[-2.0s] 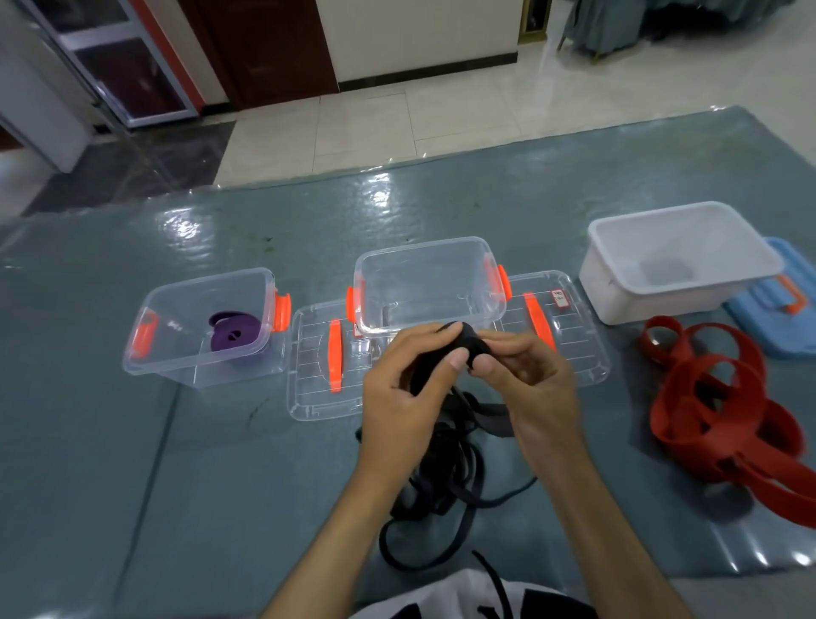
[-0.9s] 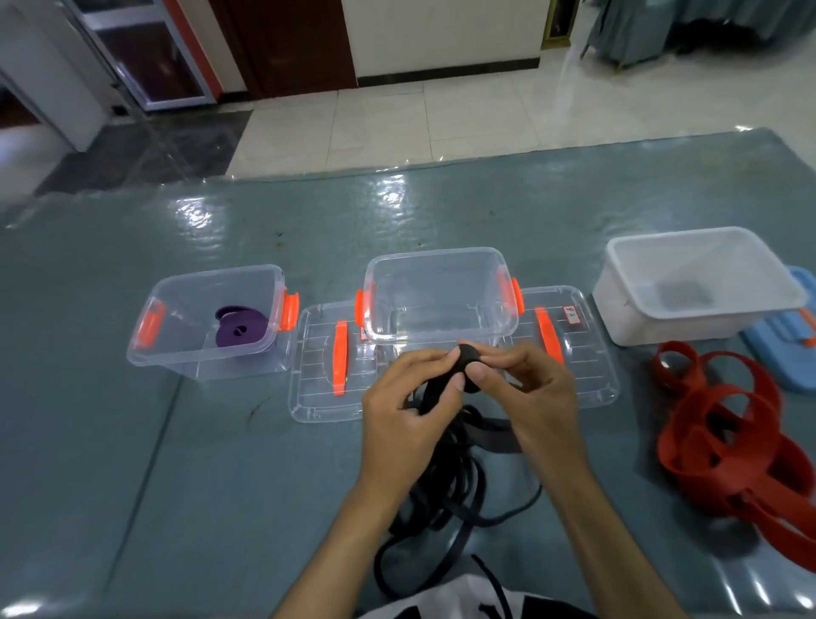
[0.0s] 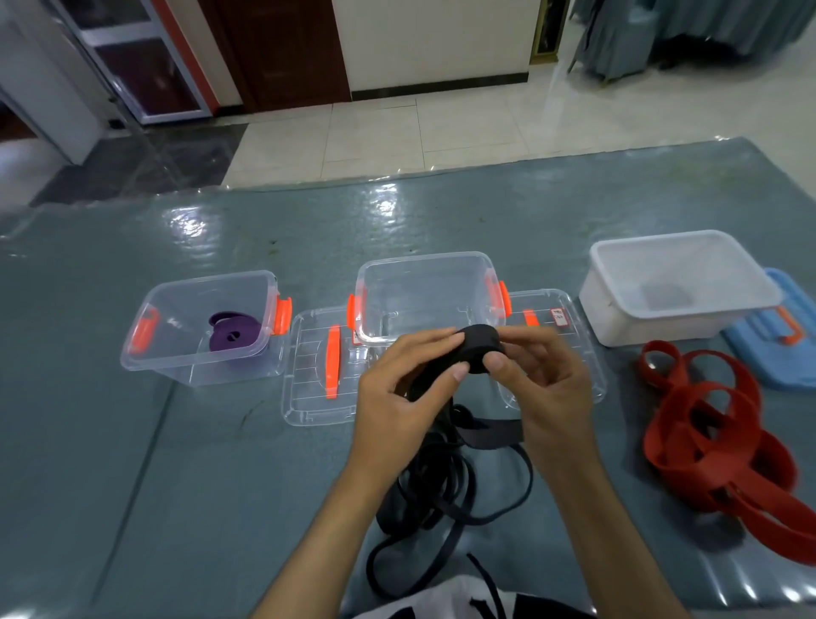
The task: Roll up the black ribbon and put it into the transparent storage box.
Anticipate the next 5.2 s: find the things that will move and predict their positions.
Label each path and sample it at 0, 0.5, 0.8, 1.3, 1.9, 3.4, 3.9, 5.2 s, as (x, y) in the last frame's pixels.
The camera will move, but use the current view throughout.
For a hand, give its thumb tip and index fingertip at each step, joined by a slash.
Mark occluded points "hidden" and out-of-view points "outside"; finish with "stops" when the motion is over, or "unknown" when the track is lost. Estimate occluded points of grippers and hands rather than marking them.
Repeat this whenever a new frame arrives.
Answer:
wide black ribbon: (473, 350) (457, 353) (459, 361) (463, 363) (471, 358) (453, 352) (464, 338) (455, 345)
left hand: (459, 367)/(456, 334) (446, 368)/(441, 345) (449, 372)/(447, 341) (455, 379)/(451, 343) (458, 374)/(453, 335) (442, 366)/(432, 339) (447, 351)/(436, 325) (443, 355)/(433, 329)
right hand: (488, 355)/(497, 336) (468, 371)/(480, 336) (466, 383)/(484, 362) (479, 366)/(482, 347) (489, 369)/(491, 350) (471, 365)/(484, 351) (483, 353)/(503, 338) (476, 347)/(490, 333)

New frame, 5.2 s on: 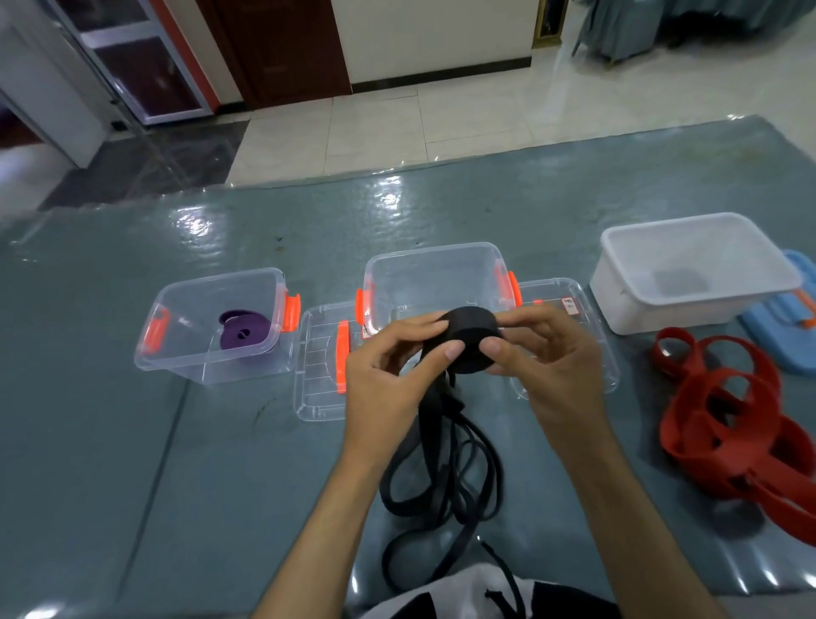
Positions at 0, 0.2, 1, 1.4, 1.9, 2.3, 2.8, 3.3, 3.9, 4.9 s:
right hand: (490, 340)/(504, 325) (488, 342)/(505, 328) (499, 336)/(510, 329) (498, 341)/(508, 329) (497, 333)/(515, 327) (507, 335)/(511, 321) (494, 342)/(505, 332) (477, 344)/(496, 337) (485, 342)/(495, 320) (488, 352)/(507, 336)

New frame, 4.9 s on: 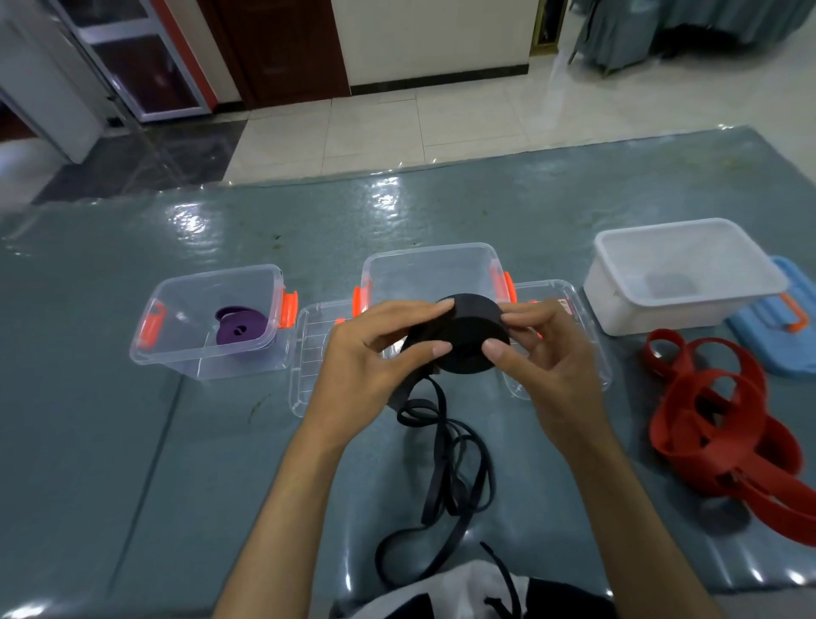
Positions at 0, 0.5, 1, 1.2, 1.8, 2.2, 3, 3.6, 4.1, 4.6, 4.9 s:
wide black ribbon: (467, 333) (465, 355) (470, 355) (459, 355) (463, 368) (463, 369) (464, 370) (467, 378) (462, 391) (459, 410) (460, 426)
left hand: (444, 347)/(444, 300) (447, 358)/(435, 323) (451, 368)/(439, 330) (445, 362)/(434, 323) (448, 378)/(428, 338) (444, 375)/(427, 342) (446, 369)/(433, 342) (431, 380)/(433, 341) (439, 379)/(426, 355) (443, 403)/(427, 379) (444, 408)/(429, 387)
right hand: (485, 344)/(504, 329) (484, 353)/(506, 339) (489, 344)/(501, 329) (480, 353)/(485, 337) (483, 358)/(494, 342) (479, 363)/(496, 342) (479, 365)/(503, 354) (486, 365)/(497, 342) (474, 379)/(494, 365) (462, 386)/(486, 382) (457, 401)/(455, 384)

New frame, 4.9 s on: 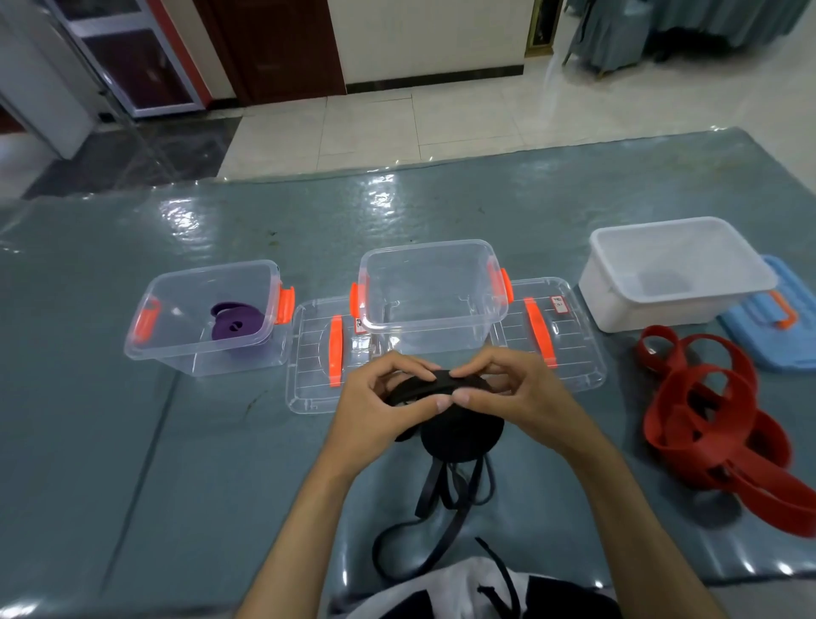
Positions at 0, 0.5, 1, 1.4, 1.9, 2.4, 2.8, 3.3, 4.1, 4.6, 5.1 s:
wide black ribbon: (459, 417) (468, 402) (464, 382) (439, 307) (430, 297) (430, 309) stops
narrow black ribbon: (447, 491) (447, 491) (447, 491) (447, 491) (447, 491) (447, 491) (447, 491) (447, 491) (430, 458) (438, 460) (439, 415)
left hand: (443, 400)/(428, 379) (438, 384)/(417, 356) (430, 389)/(422, 361) (414, 306)/(406, 289) (415, 290)/(409, 282) (414, 307)/(411, 298) (414, 298)/(406, 297) (405, 363)/(402, 372) (416, 384)/(406, 380) (437, 389)/(438, 374) (445, 356)/(435, 347)
right hand: (456, 394)/(454, 376) (473, 374)/(477, 354) (480, 359)/(485, 345) (456, 291)/(459, 284) (446, 287)/(441, 286) (439, 299)/(441, 300) (443, 284)/(445, 274) (454, 393)/(447, 384) (419, 419)/(416, 400) (434, 373)/(431, 345) (438, 351)/(432, 333)

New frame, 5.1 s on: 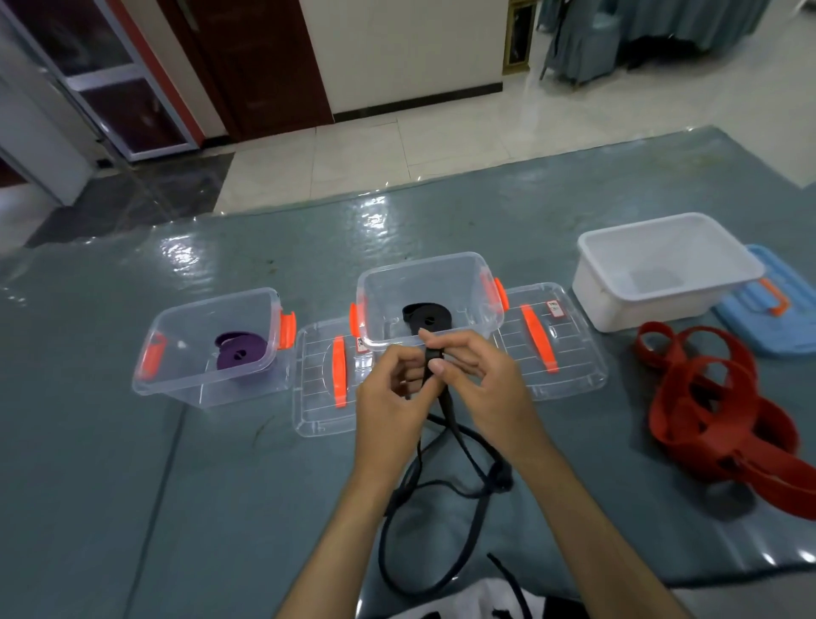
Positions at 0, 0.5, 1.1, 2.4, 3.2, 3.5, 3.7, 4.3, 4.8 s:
narrow black ribbon: (446, 428) (444, 416) (436, 425) (440, 425) (444, 421) (458, 413) (457, 411) (436, 421) (436, 423)
left hand: (443, 366)/(433, 358) (446, 354)/(423, 330) (441, 361)/(437, 348) (438, 343)/(436, 311) (453, 352)/(442, 331) (459, 349)/(449, 326) (461, 346)/(446, 322) (431, 332)/(428, 314) (431, 339)/(417, 337)
right hand: (437, 362)/(430, 344) (451, 338)/(446, 310) (450, 347)/(443, 332) (459, 331)/(451, 313) (468, 343)/(473, 330) (475, 329)/(476, 316) (469, 325)/(474, 315) (451, 336)/(453, 318) (445, 349)/(449, 326)

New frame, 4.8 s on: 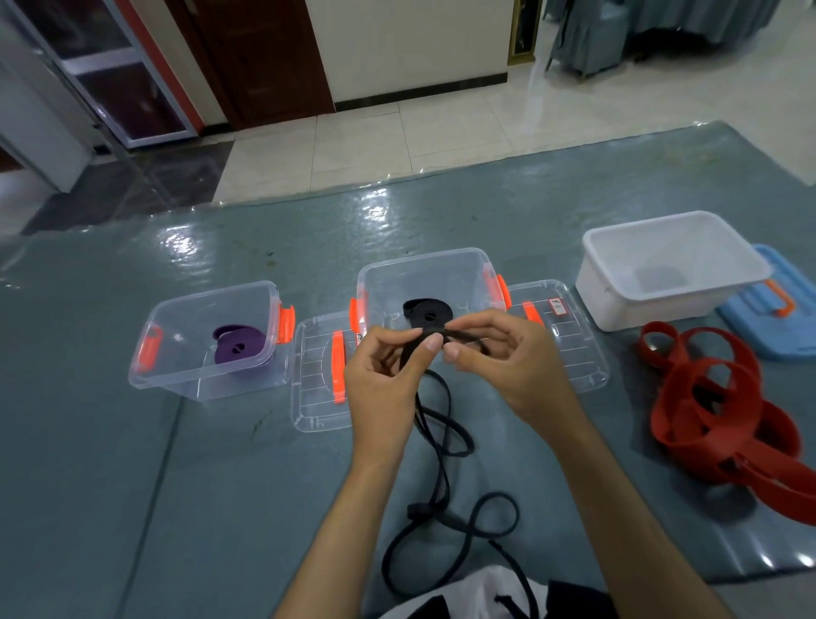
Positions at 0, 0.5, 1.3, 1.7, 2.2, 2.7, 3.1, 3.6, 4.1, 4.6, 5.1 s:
left hand: (434, 340)/(420, 337) (447, 352)/(429, 354) (441, 362)/(437, 354) (438, 359)/(437, 349) (453, 371)/(438, 339) (441, 356)/(439, 331) (457, 366)/(445, 348) (442, 361)/(438, 339) (424, 337)/(411, 323) (437, 358)/(440, 326) (442, 357)/(436, 335)
right hand: (448, 349)/(452, 326) (470, 340)/(479, 322) (464, 342)/(475, 327) (463, 348)/(459, 346) (461, 351)/(452, 352) (464, 340)/(465, 336) (471, 349)/(468, 337) (461, 347)/(476, 353) (447, 358)/(452, 327) (454, 370)/(474, 353) (465, 349)/(468, 335)

